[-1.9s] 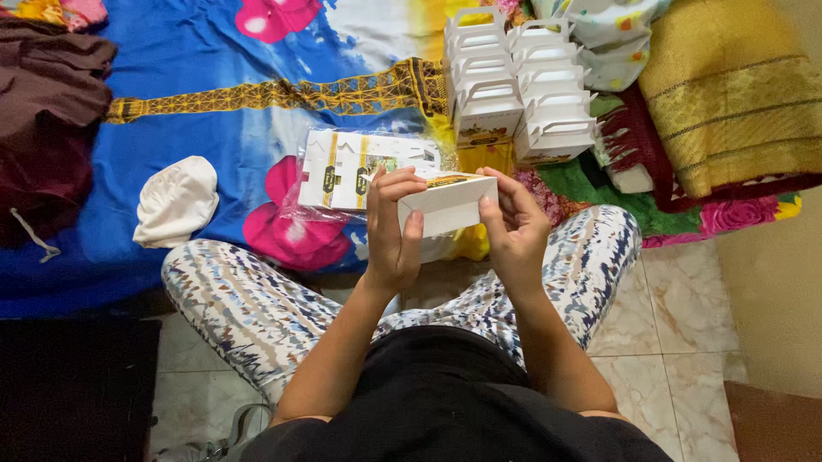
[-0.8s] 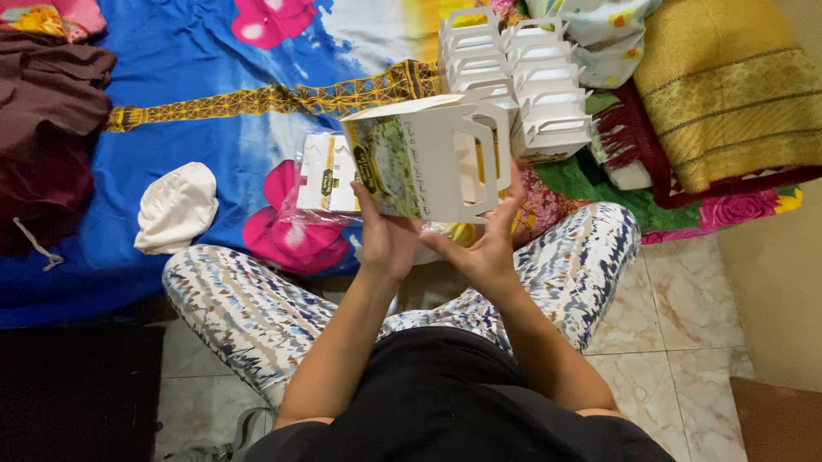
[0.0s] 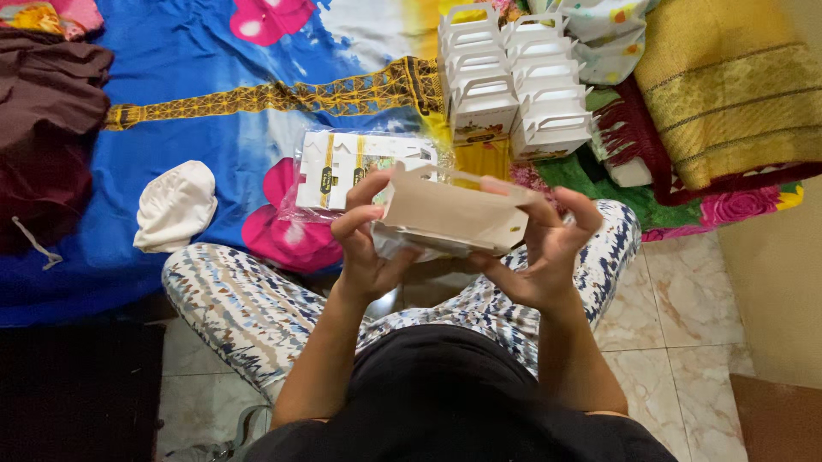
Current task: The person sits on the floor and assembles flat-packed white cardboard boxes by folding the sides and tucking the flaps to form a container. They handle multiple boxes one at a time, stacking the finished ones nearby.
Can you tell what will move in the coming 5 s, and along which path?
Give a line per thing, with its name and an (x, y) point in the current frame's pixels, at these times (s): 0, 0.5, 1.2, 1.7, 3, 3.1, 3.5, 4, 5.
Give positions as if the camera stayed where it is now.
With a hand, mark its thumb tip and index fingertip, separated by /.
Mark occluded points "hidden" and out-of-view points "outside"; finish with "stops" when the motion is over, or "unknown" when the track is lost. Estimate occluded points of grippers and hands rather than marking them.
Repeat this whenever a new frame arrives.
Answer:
white printed cardboard gable box: (450, 216) (440, 216) (455, 232) (450, 219) (449, 216) (448, 214) (448, 217) (445, 220) (422, 168)
left hand: (426, 242)/(379, 209) (409, 247)/(358, 193) (437, 261)/(410, 235) (437, 263)/(421, 203) (424, 210)/(403, 176) (424, 211)/(401, 175) (422, 211)/(400, 175) (427, 214)/(400, 168) (429, 213)/(398, 196)
right hand: (472, 263)/(553, 198) (468, 260)/(490, 221) (486, 263)/(542, 192) (476, 261)/(485, 209) (485, 212)/(504, 197) (483, 214)/(498, 201) (485, 220)/(496, 212) (461, 253)/(466, 210) (437, 239)/(506, 158)

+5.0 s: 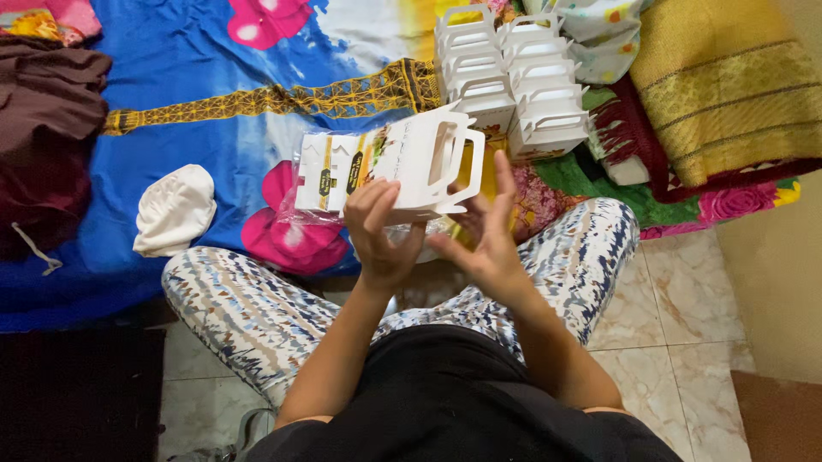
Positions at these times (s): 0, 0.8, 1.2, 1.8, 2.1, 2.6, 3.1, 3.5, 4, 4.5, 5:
white printed cardboard gable box: (417, 164) (442, 199) (445, 198) (444, 199) (446, 208) (446, 210) (444, 217) (440, 221) stops
left hand: (425, 209)/(393, 193) (417, 211)/(393, 157) (440, 218)/(411, 180) (434, 215)/(415, 182) (432, 213)/(418, 188) (427, 213)/(417, 188) (431, 214)/(420, 189) (428, 208)/(417, 194) (413, 201)/(411, 192) (412, 201)/(412, 192) (422, 202)/(421, 199)
right hand: (434, 236)/(501, 153) (472, 219)/(513, 141) (476, 206)/(510, 166) (455, 214)/(473, 173) (471, 207)/(478, 176) (483, 212)/(490, 197) (468, 227)/(466, 205) (464, 221)/(457, 205) (484, 201)/(487, 197) (485, 200)/(488, 197) (468, 191)/(473, 166)

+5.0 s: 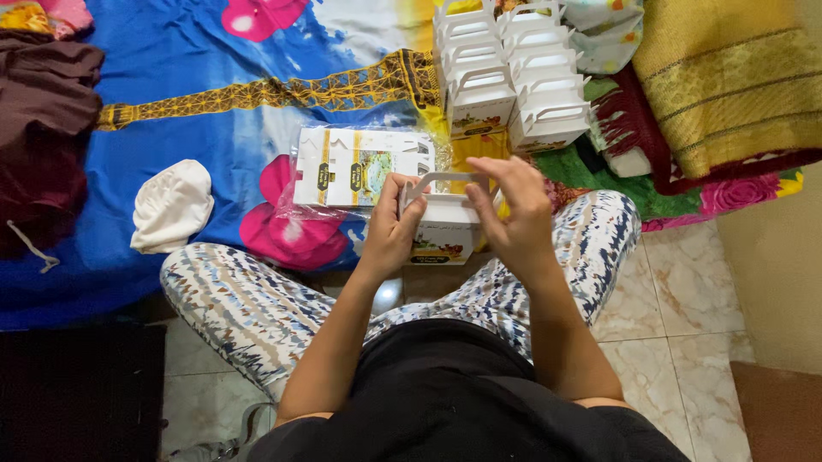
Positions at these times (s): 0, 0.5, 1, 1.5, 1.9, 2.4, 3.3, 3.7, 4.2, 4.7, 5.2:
white printed cardboard gable box: (442, 222) (450, 227) (453, 229) (451, 232) (448, 229) (450, 234) stops
left hand: (421, 197)/(421, 194) (445, 220)/(431, 186) (448, 212)/(429, 181) (430, 200)/(427, 186) (423, 200)/(409, 167) (434, 201)/(437, 191) (431, 199)/(442, 186) (432, 200)/(444, 182) (429, 201)/(444, 184) (429, 205)/(429, 189) (423, 211)/(422, 194)
right hand: (469, 186)/(473, 160) (473, 180)/(471, 172) (483, 184)/(484, 179) (464, 200)/(461, 193) (473, 188)/(472, 187) (466, 187)/(470, 186) (465, 196)/(465, 188) (463, 194)/(466, 190) (462, 198)/(465, 191) (460, 202)/(461, 194) (456, 208)/(456, 199)

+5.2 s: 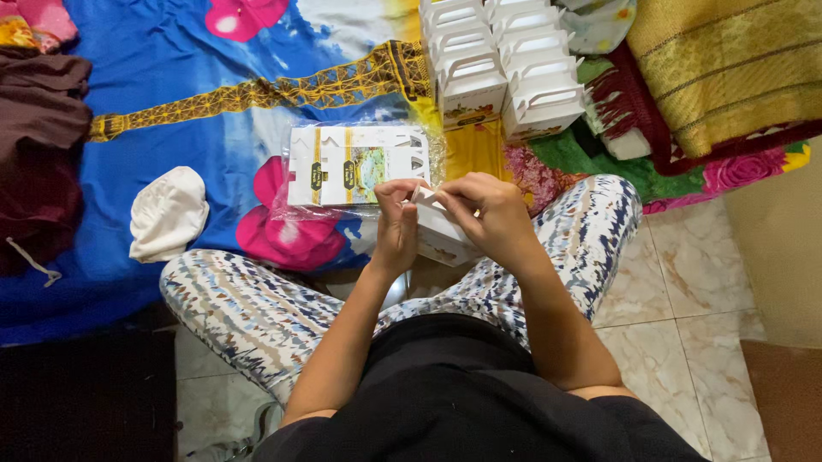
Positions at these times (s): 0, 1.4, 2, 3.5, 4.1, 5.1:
white printed cardboard gable box: (443, 228) (453, 228) (445, 230) (402, 216) (407, 221) (427, 225)
left hand: (410, 205)/(409, 187) (407, 205)/(414, 192) (416, 201)/(421, 193) (410, 198)/(395, 155) (403, 194)/(404, 176) (408, 198)/(415, 189)
right hand: (443, 200)/(442, 191) (432, 200)/(438, 200) (434, 197)/(438, 197) (458, 184)/(461, 180) (435, 190)/(434, 184) (428, 195)/(432, 193)

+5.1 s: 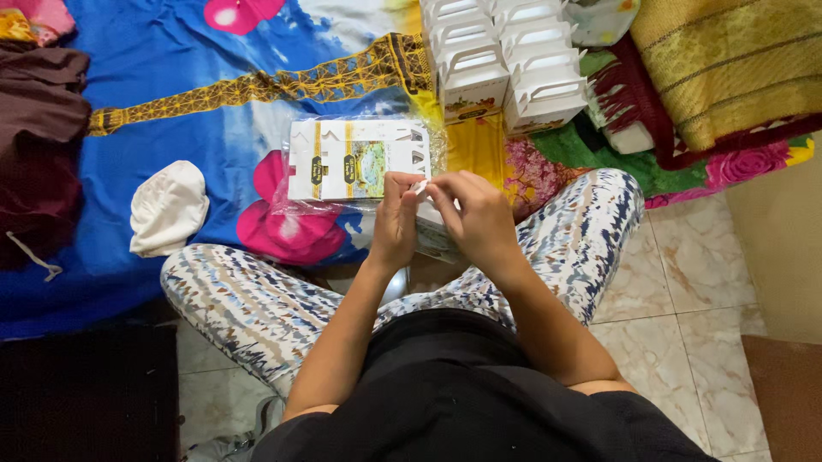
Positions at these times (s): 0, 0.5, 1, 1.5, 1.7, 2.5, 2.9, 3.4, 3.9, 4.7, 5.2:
white printed cardboard gable box: (434, 223) (429, 222) (404, 204) (384, 197) (397, 201) (417, 136) (428, 108) (452, 95) stops
white printed cardboard gable box: (357, 159) (357, 159) (357, 159) (357, 159) (357, 159) (357, 159) (357, 159) (357, 159) (351, 150) (373, 151) (370, 147)
left hand: (409, 191)/(416, 183) (419, 191)/(417, 175) (419, 206)/(401, 163) (408, 198)/(387, 159) (417, 209)/(399, 165) (423, 169)/(398, 138) (431, 144)/(408, 114) (426, 153)/(398, 115) (372, 190)/(325, 160) (377, 193)/(331, 161) (338, 174)/(329, 165)
right hand: (430, 188)/(434, 186) (449, 177)/(451, 175) (469, 152)/(465, 140) (458, 165)/(465, 135) (459, 157)/(462, 157) (484, 151)/(492, 129) (475, 156)/(484, 137) (465, 162)/(469, 146) (408, 160)/(414, 130) (424, 155)/(430, 139) (411, 165)/(434, 127)

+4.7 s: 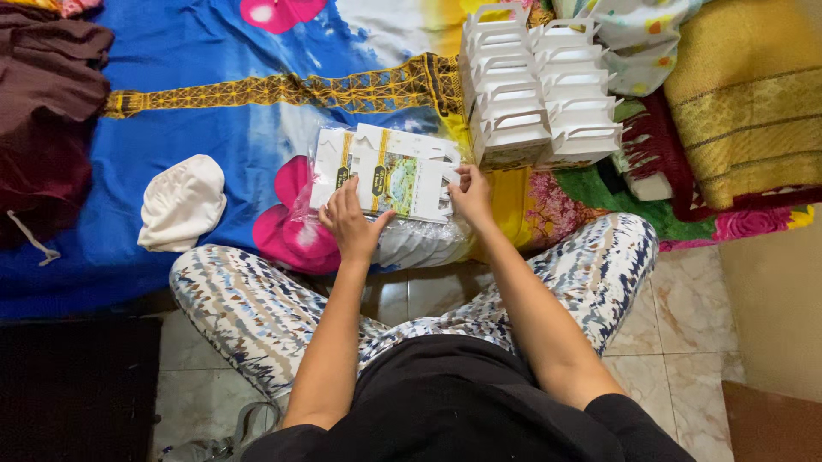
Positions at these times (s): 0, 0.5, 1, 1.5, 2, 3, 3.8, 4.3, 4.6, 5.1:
white printed cardboard gable box: (399, 173) (401, 172) (413, 180) (456, 183) (434, 202) (459, 210) (458, 211) (508, 260) (513, 282) (529, 298)
left hand: (395, 214)/(353, 177) (360, 192)/(352, 181) (380, 195)/(372, 169) (441, 215)/(376, 154) (460, 258)/(376, 159) (416, 214)/(415, 201) (428, 226)/(398, 174) (433, 261)/(384, 204) (433, 275)/(400, 230) (440, 294)/(418, 245)
right hand: (445, 180)/(453, 165) (434, 190)/(461, 155) (448, 196)/(448, 182) (472, 201)/(524, 153) (450, 256)/(445, 189) (491, 195)/(493, 184) (500, 225)/(507, 170) (504, 267)/(553, 210) (509, 279)/(541, 236) (521, 314)/(552, 247)

